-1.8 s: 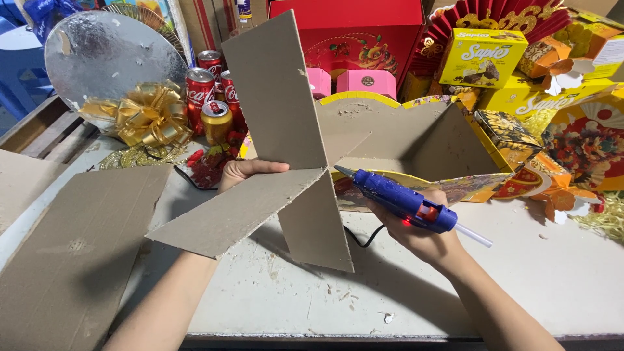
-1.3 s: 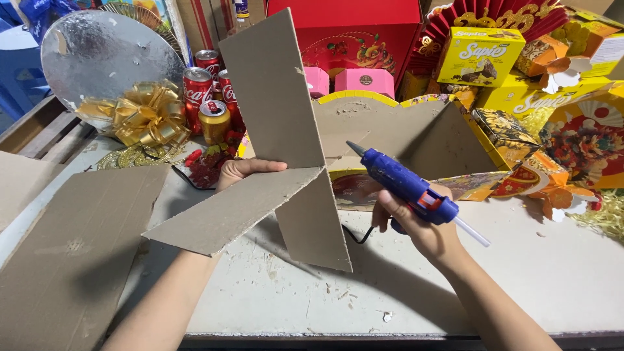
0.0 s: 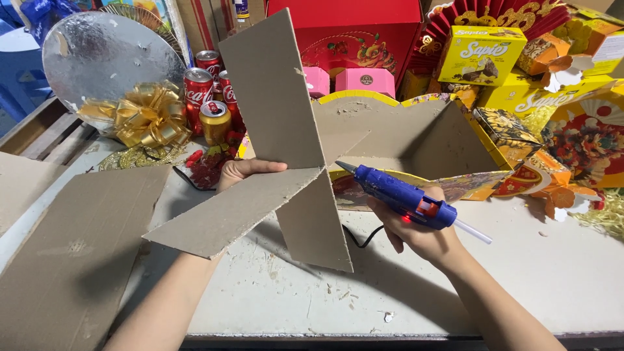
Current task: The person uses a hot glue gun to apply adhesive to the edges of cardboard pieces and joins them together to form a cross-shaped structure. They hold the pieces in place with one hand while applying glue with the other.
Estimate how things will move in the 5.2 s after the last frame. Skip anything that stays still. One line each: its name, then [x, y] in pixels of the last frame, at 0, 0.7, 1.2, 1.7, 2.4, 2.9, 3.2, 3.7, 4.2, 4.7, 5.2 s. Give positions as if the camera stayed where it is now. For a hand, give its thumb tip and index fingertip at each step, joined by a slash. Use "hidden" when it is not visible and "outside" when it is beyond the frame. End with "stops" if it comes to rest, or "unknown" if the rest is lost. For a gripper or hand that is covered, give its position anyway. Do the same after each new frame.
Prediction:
cross-shaped cardboard divider: [293, 171] [294, 171] [295, 171] [293, 171] [293, 171] [291, 171] [291, 170] [289, 167] [286, 164] stops
blue hot glue gun: [405, 197] [413, 193] [406, 194] [415, 190] [408, 191] [408, 193] [414, 187] [421, 174] [430, 154] [441, 140] [451, 146]
left hand: [277, 184]/[282, 168] [277, 188]/[283, 170] [277, 188]/[282, 170] [276, 189]/[281, 169] [274, 185]/[280, 170] [272, 185]/[279, 167] [273, 182]/[278, 166] [271, 175]/[275, 161] [269, 172]/[272, 163] [268, 175]/[268, 158] [268, 174]/[268, 158]
right hand: [374, 203]/[378, 226] [378, 207]/[379, 217] [377, 205]/[383, 224] [378, 199]/[393, 229] [372, 198]/[397, 240] [374, 203]/[393, 235] [372, 196]/[387, 229] [430, 176]/[390, 197] [452, 176]/[392, 151] [473, 152]/[456, 100] [588, 150]/[442, 112]

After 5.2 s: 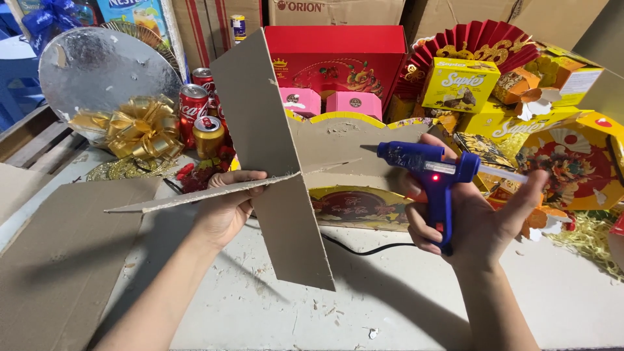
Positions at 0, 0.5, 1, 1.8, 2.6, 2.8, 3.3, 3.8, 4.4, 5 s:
blue hot glue gun: [430, 168] [418, 182] [408, 190] [402, 192] [427, 174] [426, 175] [420, 186] [402, 196] [398, 197] [407, 194]
right hand: [545, 176]/[422, 137] [524, 191]/[420, 166] [508, 189]/[409, 176] [495, 187]/[403, 180] [414, 191]/[404, 178] [405, 188]/[387, 185] [390, 195]/[403, 224] [371, 213]/[389, 233] [368, 208]/[388, 240] [372, 204]/[389, 236]

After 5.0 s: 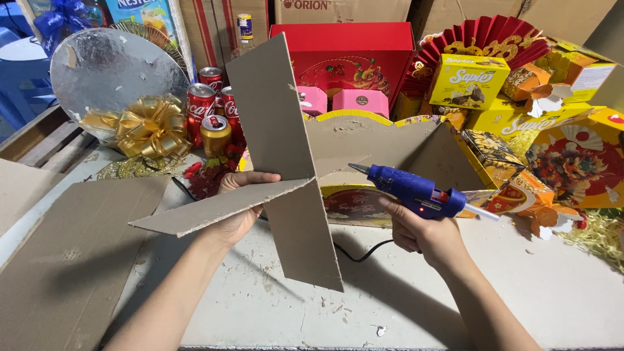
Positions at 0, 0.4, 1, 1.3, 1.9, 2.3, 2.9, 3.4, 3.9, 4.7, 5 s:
right hand: [380, 201]/[398, 234] [380, 205]/[392, 233] [378, 205]/[388, 231] [387, 200]/[387, 216] [379, 195]/[405, 231] [377, 202]/[402, 236] [382, 194]/[406, 229] [379, 199]/[402, 234] [379, 196]/[406, 234] [378, 199]/[405, 233] [383, 195]/[407, 229]

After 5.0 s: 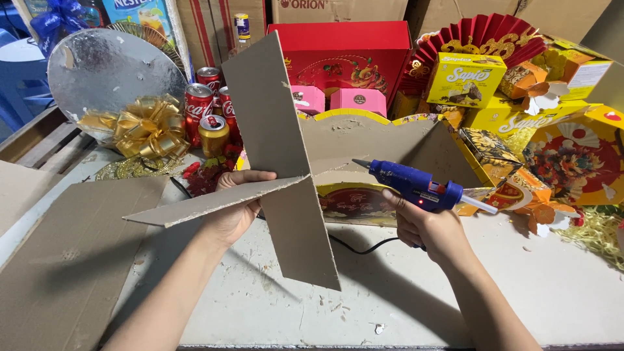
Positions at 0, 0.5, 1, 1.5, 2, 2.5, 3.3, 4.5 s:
right hand: [381, 193]/[404, 226] [380, 196]/[396, 222] [380, 190]/[407, 224] [379, 192]/[405, 227] [381, 192]/[405, 225] [411, 168]/[390, 194] [413, 171]/[403, 210] [410, 175]/[403, 213]

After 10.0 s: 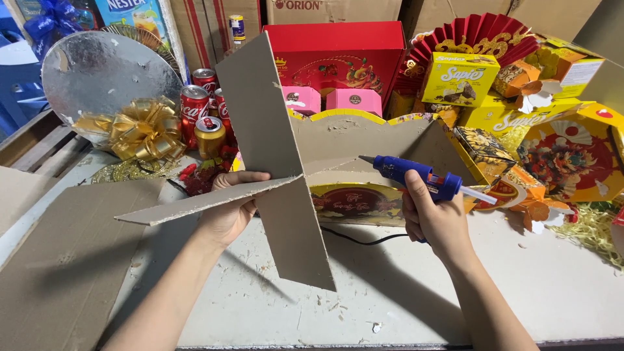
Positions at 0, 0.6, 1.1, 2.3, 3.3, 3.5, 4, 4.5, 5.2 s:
blue hot glue gun: [416, 177] [416, 178] [421, 176] [427, 174] [427, 175] [424, 175] [429, 173] [423, 176] [423, 175]
right hand: [407, 171]/[407, 212] [407, 171]/[407, 211] [413, 167]/[412, 210] [418, 165]/[416, 209] [419, 165]/[418, 208] [414, 165]/[416, 207] [420, 162]/[420, 206] [413, 167]/[415, 208] [414, 165]/[415, 207]

